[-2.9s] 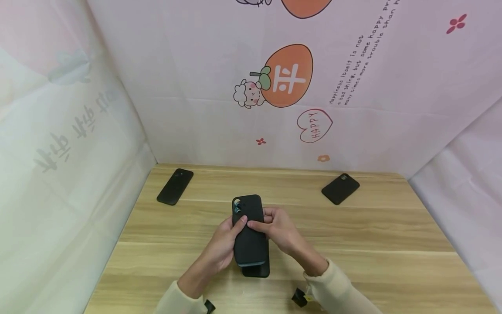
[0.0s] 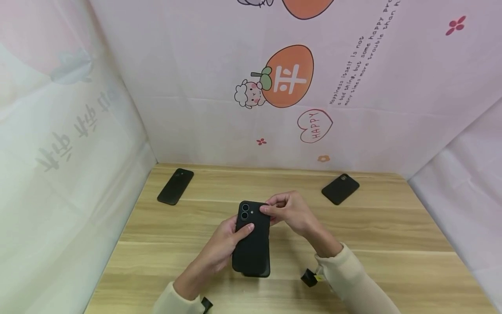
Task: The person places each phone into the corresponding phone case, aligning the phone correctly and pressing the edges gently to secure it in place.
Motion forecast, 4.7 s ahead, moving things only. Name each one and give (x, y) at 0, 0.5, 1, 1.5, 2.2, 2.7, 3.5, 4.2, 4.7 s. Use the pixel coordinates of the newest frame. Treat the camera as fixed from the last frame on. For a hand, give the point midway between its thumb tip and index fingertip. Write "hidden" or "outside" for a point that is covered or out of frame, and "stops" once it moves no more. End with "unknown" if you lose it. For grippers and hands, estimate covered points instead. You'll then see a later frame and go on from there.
light blue smartphone: (252, 238) (253, 234) (249, 228) (255, 243) (260, 247) (253, 227) (250, 222) stops
black phone case: (252, 238) (253, 234) (249, 228) (255, 243) (260, 247) (253, 227) (250, 222) stops
left hand: (260, 221) (253, 221) (248, 216) (253, 225) (256, 230) (244, 215) (240, 212) stops
right hand: (267, 211) (266, 209) (263, 227) (269, 241) (268, 239) (276, 219) (279, 214) stops

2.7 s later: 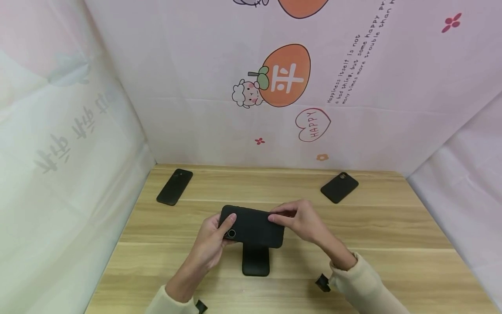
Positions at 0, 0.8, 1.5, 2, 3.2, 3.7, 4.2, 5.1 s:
light blue smartphone: (252, 227) (249, 222) (249, 224) (250, 223) (244, 218) (244, 218) (244, 222) (245, 242)
black phone case: (252, 227) (249, 222) (249, 224) (250, 223) (244, 218) (244, 218) (244, 222) (245, 242)
left hand: (243, 214) (239, 212) (238, 212) (238, 212) (233, 208) (233, 209) (234, 210) (242, 225)
right hand: (275, 218) (278, 213) (278, 215) (277, 213) (271, 230) (275, 234) (277, 231) (252, 240)

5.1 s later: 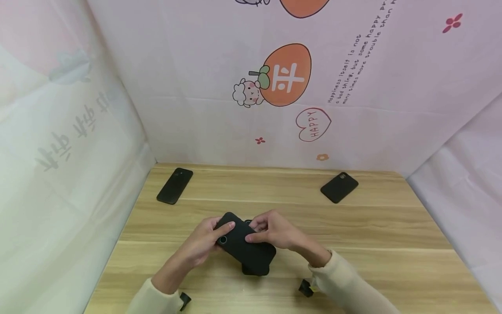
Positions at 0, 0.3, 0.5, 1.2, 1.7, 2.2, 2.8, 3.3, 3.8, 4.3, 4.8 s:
light blue smartphone: (245, 242) (237, 239) (232, 234) (214, 243) (213, 245) stops
black phone case: (245, 242) (237, 239) (232, 234) (214, 243) (212, 244) stops
left hand: (242, 225) (233, 222) (227, 223) (214, 237) (211, 240) (209, 236) (208, 233) (184, 200) (173, 187) (179, 187) (180, 187)
right hand: (252, 239) (246, 236) (242, 233) (227, 246) (227, 249) (228, 251) (233, 247) (295, 199) (347, 193) (345, 187) (344, 188)

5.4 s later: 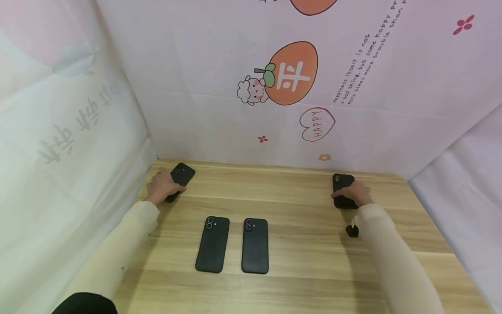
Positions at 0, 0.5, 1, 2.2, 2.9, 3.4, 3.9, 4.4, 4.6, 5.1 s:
dark gray smartphone: (177, 181) (177, 182) (175, 179) (212, 197) (234, 211) (234, 215) (241, 218) (242, 218) (242, 219) (247, 226)
black phone case: (344, 191) (343, 192) (343, 193) (306, 197) (269, 202) (251, 205) (242, 208) (242, 210) (243, 212) (248, 221)
left hand: (179, 181) (180, 182) (180, 176) (221, 191) (242, 202) (249, 202) (248, 203) (249, 205) (251, 207) (257, 217)
right hand: (350, 192) (353, 191) (351, 193) (311, 196) (274, 199) (258, 202) (249, 205) (255, 201) (260, 195) (255, 189)

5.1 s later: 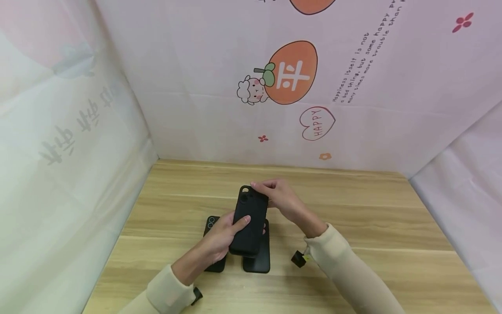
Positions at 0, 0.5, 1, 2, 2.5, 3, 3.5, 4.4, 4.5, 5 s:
dark gray smartphone: (248, 225) (249, 226) (250, 226) (246, 223) (248, 223) (250, 225) (241, 211) (251, 239) (252, 238) (247, 217)
black phone case: (249, 220) (249, 222) (250, 226) (246, 223) (248, 223) (250, 225) (241, 211) (251, 239) (252, 238) (247, 217)
left hand: (258, 216) (259, 218) (260, 220) (257, 217) (256, 216) (251, 216) (240, 206) (249, 221) (249, 221) (241, 208)
right hand: (255, 188) (255, 190) (254, 194) (261, 197) (263, 198) (263, 199) (257, 221) (272, 240) (272, 238) (271, 213)

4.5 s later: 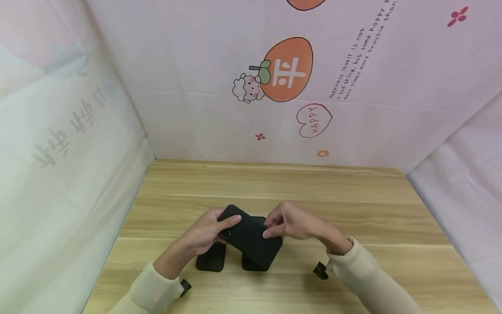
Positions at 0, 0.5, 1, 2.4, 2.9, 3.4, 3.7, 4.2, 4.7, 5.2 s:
dark gray smartphone: (250, 236) (245, 216) (245, 214) (241, 207) (242, 210) (249, 223) (251, 231) (249, 224) (247, 200) (244, 188)
black phone case: (250, 236) (245, 216) (245, 214) (241, 207) (242, 210) (249, 223) (251, 231) (249, 224) (247, 200) (244, 188)
left hand: (247, 220) (239, 207) (237, 203) (231, 199) (233, 200) (245, 211) (250, 217) (248, 212) (243, 198) (243, 185)
right hand: (271, 236) (269, 211) (272, 206) (270, 219) (271, 224) (265, 217) (260, 227) (259, 221) (257, 203) (255, 191)

